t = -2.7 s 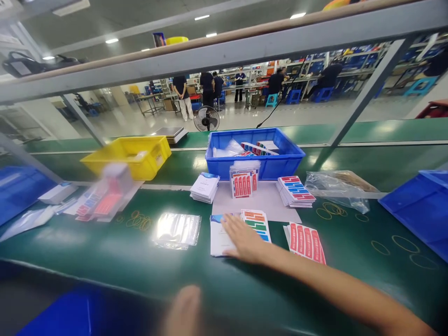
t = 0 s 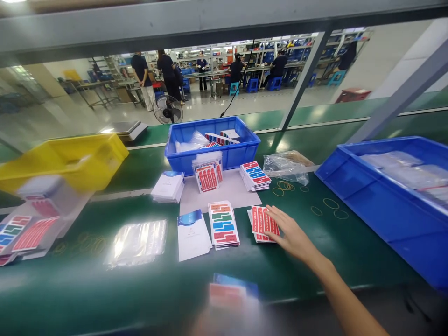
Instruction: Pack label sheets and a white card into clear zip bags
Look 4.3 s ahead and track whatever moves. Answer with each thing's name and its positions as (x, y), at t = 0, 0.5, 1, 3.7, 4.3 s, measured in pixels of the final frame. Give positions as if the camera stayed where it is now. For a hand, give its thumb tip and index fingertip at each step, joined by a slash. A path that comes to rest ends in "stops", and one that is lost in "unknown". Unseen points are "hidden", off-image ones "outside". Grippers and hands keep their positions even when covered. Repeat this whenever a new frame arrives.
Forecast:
red label sheet: (265, 223) (264, 219) (231, 293) hidden (215, 286)
clear zip bag: hidden hidden hidden (168, 250) (192, 247)
right hand: (266, 231)/(265, 210) (267, 208)/(269, 209) (237, 270)/(240, 279) (222, 268)/(211, 268) (218, 275)/(211, 273)

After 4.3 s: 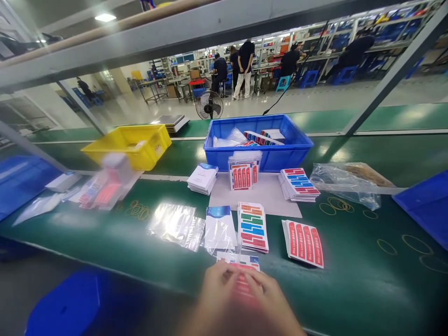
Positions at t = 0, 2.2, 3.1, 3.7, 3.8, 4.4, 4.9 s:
red label sheet: (242, 283) (264, 277) (264, 311) (261, 310) (257, 307) (209, 281) (229, 276)
clear zip bag: (221, 239) hidden (209, 277) (209, 273) (209, 274) (209, 281) (229, 276)
left hand: (236, 273)/(239, 278) (192, 259)/(191, 263) (232, 286)/(235, 290) (235, 288)/(239, 289) (236, 289)/(240, 289) (203, 268)/(203, 285) (218, 277)/(218, 271)
right hand: (245, 274)/(236, 270) (265, 281)/(258, 278) (268, 300)/(257, 294) (263, 295)/(253, 292) (258, 291)/(249, 287) (254, 287)/(250, 277) (244, 292)/(239, 286)

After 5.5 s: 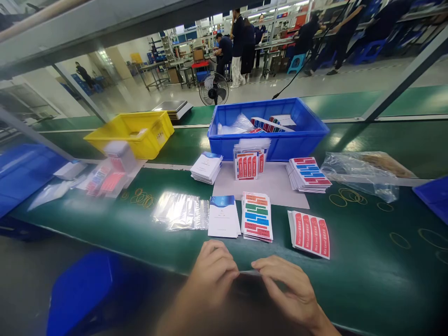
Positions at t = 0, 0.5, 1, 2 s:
red label sheet: (246, 273) (248, 207) (248, 163) (248, 184)
clear zip bag: (246, 273) (248, 206) (248, 161) (247, 184)
white card with blue top: hidden hidden (223, 216) (212, 244)
left hand: (232, 270)/(235, 276) (245, 280)/(248, 285) (193, 229)/(188, 217) (193, 251)/(206, 242)
right hand: (266, 275)/(260, 277) (253, 282)/(248, 286) (255, 152)/(255, 147) (216, 265)/(208, 250)

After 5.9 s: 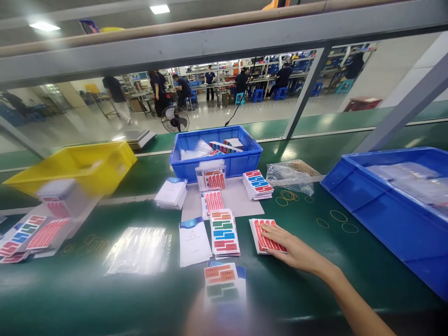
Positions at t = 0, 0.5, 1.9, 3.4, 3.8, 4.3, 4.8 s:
red label sheet: (268, 236) (221, 281) (215, 275) (208, 300) (209, 305) (243, 285) (254, 319)
clear zip bag: hidden hidden (139, 248) (191, 278) (178, 301) (188, 296) (192, 297)
right hand: (269, 249)/(259, 231) (218, 331)/(205, 300) (220, 277)/(219, 269) (208, 295)/(212, 308) (211, 292)/(214, 305) (251, 284)/(245, 272) (257, 305)/(255, 295)

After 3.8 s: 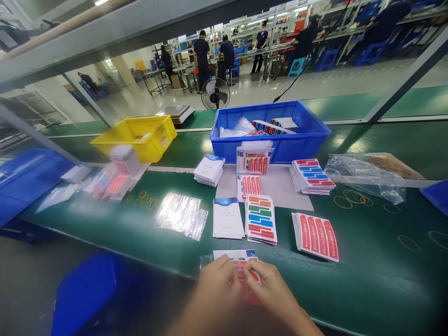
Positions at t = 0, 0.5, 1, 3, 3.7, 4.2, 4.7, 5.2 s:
red label sheet: (244, 279) (286, 277) (287, 308) hidden (247, 301) (285, 300) (294, 274) (286, 273)
clear zip bag: (216, 266) (224, 265) (224, 265) hidden (247, 301) (285, 300) (294, 274) (285, 271)
left hand: (232, 272)/(232, 280) (226, 267)/(227, 277) (248, 276)/(251, 280) unknown
right hand: (246, 270)/(247, 280) (300, 280)/(292, 266) (297, 300)/(289, 288) unknown

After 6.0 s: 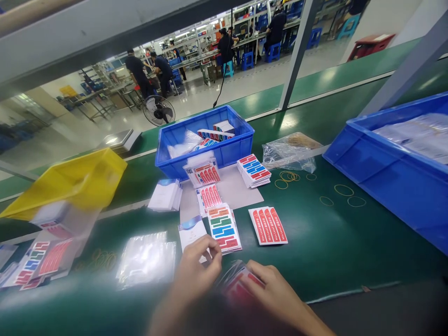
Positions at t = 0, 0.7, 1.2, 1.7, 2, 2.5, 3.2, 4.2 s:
red label sheet: (209, 197) (209, 197) (209, 197) (209, 197) (209, 197) (209, 197) (209, 197) (204, 181)
clear zip bag: (209, 197) (209, 197) (209, 197) (209, 197) (209, 197) (209, 197) (210, 197) (204, 181)
red label sheet: (239, 288) (240, 291) (239, 293) (245, 285) (243, 274) (243, 283) (240, 271) (207, 180)
clear zip bag: (237, 284) (239, 286) (236, 287) (241, 282) (243, 274) (243, 283) (240, 271) (207, 180)
left hand: (221, 258)/(223, 258) (225, 264)/(227, 268) (221, 260)/(225, 262) (231, 273)/(230, 258) (231, 275)/(233, 280) (235, 283)/(235, 286) (194, 191)/(191, 189) (187, 179)/(184, 171)
right hand: (241, 276)/(248, 285) (241, 280)/(250, 290) (242, 280)/(250, 291) (244, 276)/(251, 287) (249, 277)/(243, 276) (251, 282)/(246, 284) (251, 269)/(249, 273) (217, 182)/(208, 167)

